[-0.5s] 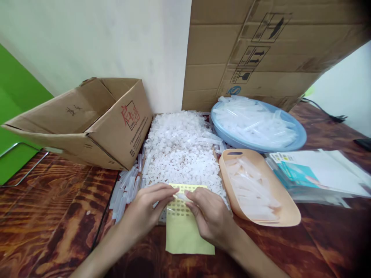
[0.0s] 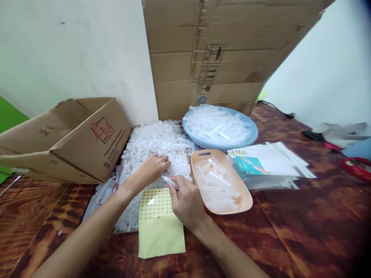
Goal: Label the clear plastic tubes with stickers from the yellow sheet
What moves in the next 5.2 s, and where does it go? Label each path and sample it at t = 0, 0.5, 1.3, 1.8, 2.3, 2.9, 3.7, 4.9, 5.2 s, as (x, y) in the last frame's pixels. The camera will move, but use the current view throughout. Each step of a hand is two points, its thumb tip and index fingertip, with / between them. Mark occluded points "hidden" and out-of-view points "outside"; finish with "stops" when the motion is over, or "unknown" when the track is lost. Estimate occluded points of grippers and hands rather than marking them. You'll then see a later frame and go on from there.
yellow sticker sheet: (160, 222) (160, 222) (160, 222) (160, 222) (160, 222) (160, 222) (165, 211) (153, 208) (151, 210)
clear plastic tube: (172, 183) (174, 186) (158, 200) (158, 198) (154, 203) (150, 202) (177, 187) (171, 202) (169, 207)
small clear tube cap: hidden (153, 169) (148, 200) (143, 200) (142, 205) hidden hidden hidden hidden
left hand: (166, 167)/(169, 169) (154, 169)/(156, 168) (151, 200)/(151, 197) (144, 202)/(146, 197) (143, 208)/(144, 203) (143, 200)/(144, 217) (155, 215)/(159, 202) (135, 198)/(139, 195) (131, 199)/(136, 199)
right hand: (172, 184)/(169, 182) (169, 187)/(166, 182) (164, 200)/(155, 200) (156, 201)/(156, 193) (159, 196)/(157, 202) (159, 203)/(148, 202) (176, 181)/(174, 184) (154, 199)/(160, 213) (153, 202)/(163, 218)

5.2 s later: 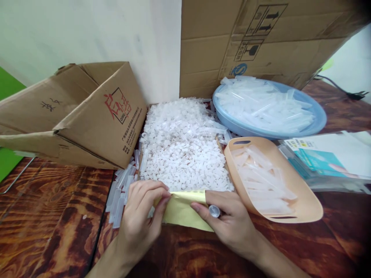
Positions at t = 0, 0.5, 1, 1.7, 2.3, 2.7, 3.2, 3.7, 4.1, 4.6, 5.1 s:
yellow sticker sheet: (185, 208) (192, 178) stops
clear plastic tube: (214, 211) (252, 198) (195, 218) (192, 218) (194, 221) (207, 221) (244, 214) (260, 188) hidden hidden hidden
left hand: (162, 195)/(170, 197) (166, 198)/(167, 205) (188, 217)/(187, 223) (188, 215)/(187, 221) (190, 215)/(187, 209) (177, 204)/(180, 202) (171, 198)/(176, 198) (169, 194)/(173, 195) (159, 186)/(163, 183) (155, 186)/(159, 188) (160, 183)/(163, 185)
right hand: (192, 202)/(206, 223) (216, 187)/(223, 190) (187, 215)/(188, 223) (189, 216)/(185, 222) (187, 220)/(192, 230) (201, 224)/(215, 235) (244, 210)/(243, 228) (259, 184)/(257, 202) (245, 171)/(244, 175) (242, 116)/(245, 118) (256, 160)/(256, 151)

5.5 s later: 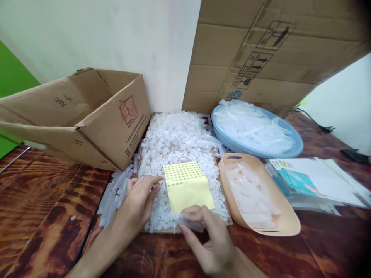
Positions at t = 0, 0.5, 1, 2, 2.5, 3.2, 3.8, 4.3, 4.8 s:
clear plastic tube: (191, 224) (186, 221) (184, 235) (211, 222) (206, 213) (196, 202) (192, 206) (193, 209) (188, 214)
small clear tube cap: hidden hidden hidden hidden hidden (173, 195) (170, 204) (172, 206) (177, 212)
left hand: (157, 187)/(163, 184) (175, 207)/(173, 208) (183, 243)/(173, 245) (170, 162)/(172, 161) (176, 164)/(181, 163) (171, 194)/(174, 193) (172, 209)/(176, 204) (172, 211)/(176, 204) (175, 207)/(175, 223)
right hand: (186, 227)/(186, 223) (185, 225)/(177, 213) (193, 236)/(183, 236) (203, 220)/(193, 212) (198, 211)/(191, 202) (197, 205)/(194, 202) (191, 215)/(193, 203) (193, 209)/(190, 207) (197, 217)/(190, 216)

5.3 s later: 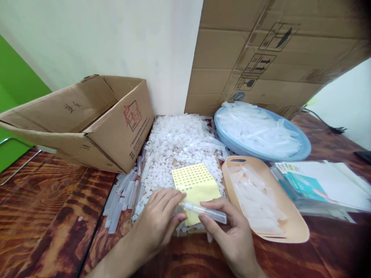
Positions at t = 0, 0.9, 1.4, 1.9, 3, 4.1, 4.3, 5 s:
yellow sticker sheet: (197, 188) (196, 188) (195, 209) (190, 225) (193, 224) (189, 214) (190, 198) (187, 197)
clear plastic tube: (206, 212) (250, 209) (229, 213) (229, 230) (225, 231) (222, 228) (232, 210) (196, 238)
left hand: (183, 214)/(187, 199) (170, 195)/(175, 189) (161, 204)/(165, 201) (175, 216)/(181, 212) (174, 208)/(174, 215) (166, 203)/(170, 211) (165, 203)/(168, 210) (183, 230)/(189, 241)
right hand: (201, 212)/(201, 211) (237, 200)/(233, 201) (208, 211)/(200, 207) (196, 223)/(193, 230) (194, 222)/(189, 225) (193, 217)/(189, 221) (213, 199)/(215, 198) (190, 227)/(189, 237)

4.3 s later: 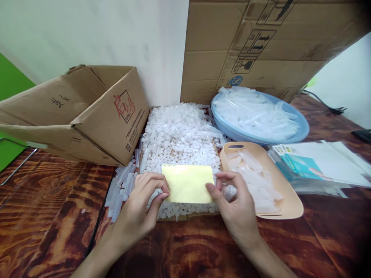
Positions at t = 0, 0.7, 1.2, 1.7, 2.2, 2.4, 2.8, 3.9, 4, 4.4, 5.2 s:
clear plastic tube: (229, 192) (195, 220) (195, 221) (195, 221) (197, 220) hidden hidden hidden hidden hidden hidden
left hand: (163, 190)/(167, 197) (182, 214)/(188, 223) (186, 216)/(189, 223) (186, 216)/(190, 220) (183, 214)/(191, 206) (189, 227)/(201, 218) (195, 237)/(204, 216) (192, 226)/(208, 219) (192, 226)/(207, 218) (192, 230)/(208, 217) (148, 176)/(152, 178)
right hand: (210, 184)/(213, 183) (189, 211)/(189, 220) (188, 214)/(186, 219) (189, 214)/(186, 219) (186, 216)/(191, 223) (186, 216)/(196, 225) (195, 223)/(205, 231) (203, 204)/(203, 223) (204, 204)/(203, 222) (205, 206)/(200, 221) (231, 124)/(232, 125)

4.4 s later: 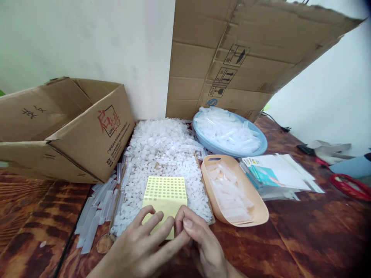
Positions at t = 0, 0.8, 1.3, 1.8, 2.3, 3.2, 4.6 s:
clear plastic tube: hidden hidden (201, 186) (167, 219) (167, 217) (190, 203) (173, 213)
small clear tube cap: hidden hidden hidden hidden hidden (152, 162) (155, 212)
left hand: (172, 248)/(189, 232) (129, 194)/(134, 196) (134, 191)/(134, 194) (157, 217)/(158, 217) (155, 214)/(160, 215) (156, 163)/(156, 163) (161, 217)/(157, 210)
right hand: (185, 221)/(181, 237) (209, 140)/(211, 140) (195, 190)/(191, 180) (172, 223)/(163, 218) (176, 223)/(168, 225) (190, 202)/(187, 206) (182, 217)/(175, 215)

